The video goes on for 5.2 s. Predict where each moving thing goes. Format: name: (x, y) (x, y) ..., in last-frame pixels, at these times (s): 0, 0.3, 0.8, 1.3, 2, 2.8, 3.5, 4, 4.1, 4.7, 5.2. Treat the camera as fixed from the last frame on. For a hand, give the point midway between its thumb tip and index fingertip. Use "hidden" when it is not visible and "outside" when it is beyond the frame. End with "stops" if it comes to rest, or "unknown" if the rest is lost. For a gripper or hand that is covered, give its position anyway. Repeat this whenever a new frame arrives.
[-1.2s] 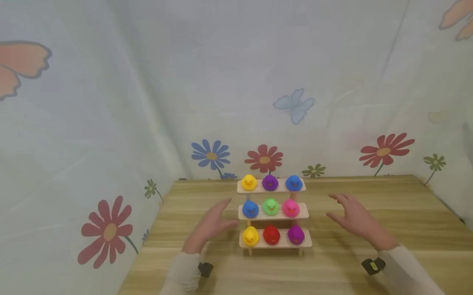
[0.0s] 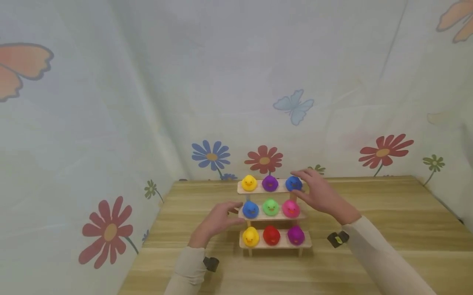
blue rubber duck: (293, 184) (294, 184) (298, 183) (317, 181) (329, 195) (326, 207) (323, 205) stops
right hand: (285, 183) (284, 183) (289, 182) (308, 180) (321, 193) (318, 205) (316, 203) (315, 201) (315, 200) (297, 206) (283, 209)

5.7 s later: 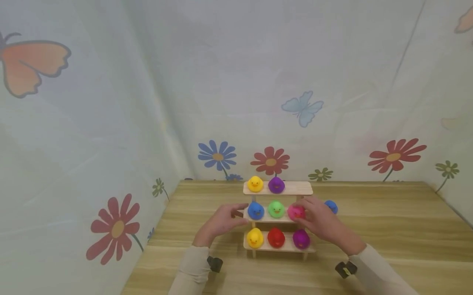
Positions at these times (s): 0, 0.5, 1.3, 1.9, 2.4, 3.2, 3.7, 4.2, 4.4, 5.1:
pink rubber duck: (296, 211) (308, 210) (343, 202) (350, 206) stops
right hand: (286, 212) (300, 210) (335, 203) (341, 205) (340, 205) (341, 207) (341, 206) (343, 206) (343, 206) (326, 220)

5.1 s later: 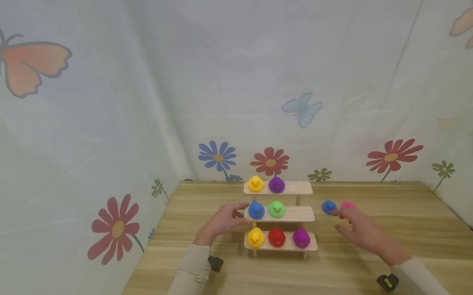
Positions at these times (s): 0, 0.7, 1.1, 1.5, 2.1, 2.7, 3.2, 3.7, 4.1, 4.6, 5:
magenta-purple rubber duck: (302, 238) (302, 238) (302, 239) (301, 239) (312, 238) (333, 226) (350, 215) (362, 212) (370, 209) stops
right hand: (326, 220) (300, 237) (295, 241) (293, 240) (303, 236) (326, 227) (344, 216) (354, 211) (361, 209) stops

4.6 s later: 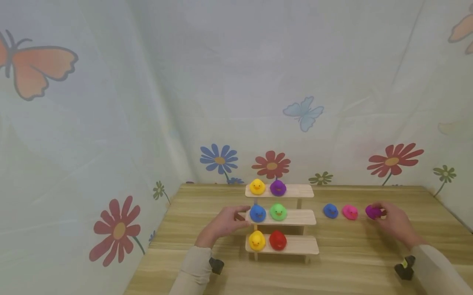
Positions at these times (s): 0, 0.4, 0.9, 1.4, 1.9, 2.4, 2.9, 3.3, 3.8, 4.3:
right hand: (364, 212) (363, 213) (361, 213) (360, 213) (361, 209) (350, 199) (324, 190) (299, 185) (273, 186) (270, 188)

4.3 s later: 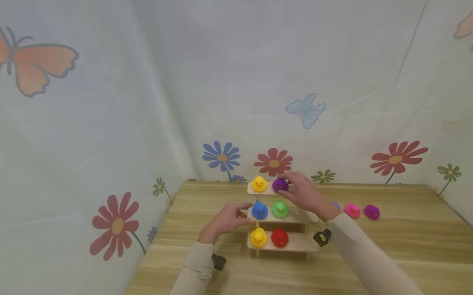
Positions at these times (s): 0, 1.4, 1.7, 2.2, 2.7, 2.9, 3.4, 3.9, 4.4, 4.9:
violet rubber duck: (280, 185) (317, 193) (328, 196) (333, 209) (332, 222) (333, 224) stops
right hand: (272, 186) (308, 194) (319, 196) (324, 208) (323, 223) (324, 225) (327, 226) (328, 226) (328, 223) (328, 217)

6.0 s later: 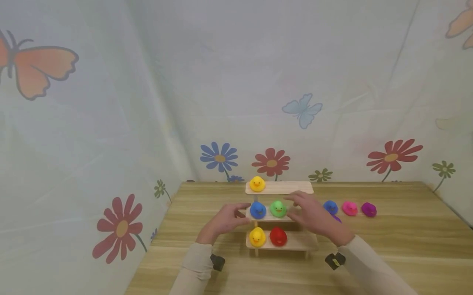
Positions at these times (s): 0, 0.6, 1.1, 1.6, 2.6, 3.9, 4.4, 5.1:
green rubber duck: (279, 209) (278, 209) (282, 211) (306, 211) (353, 214) (357, 226) stops
right hand: (278, 205) (269, 207) (274, 210) (298, 208) (344, 213) (348, 226) (348, 225) (347, 222)

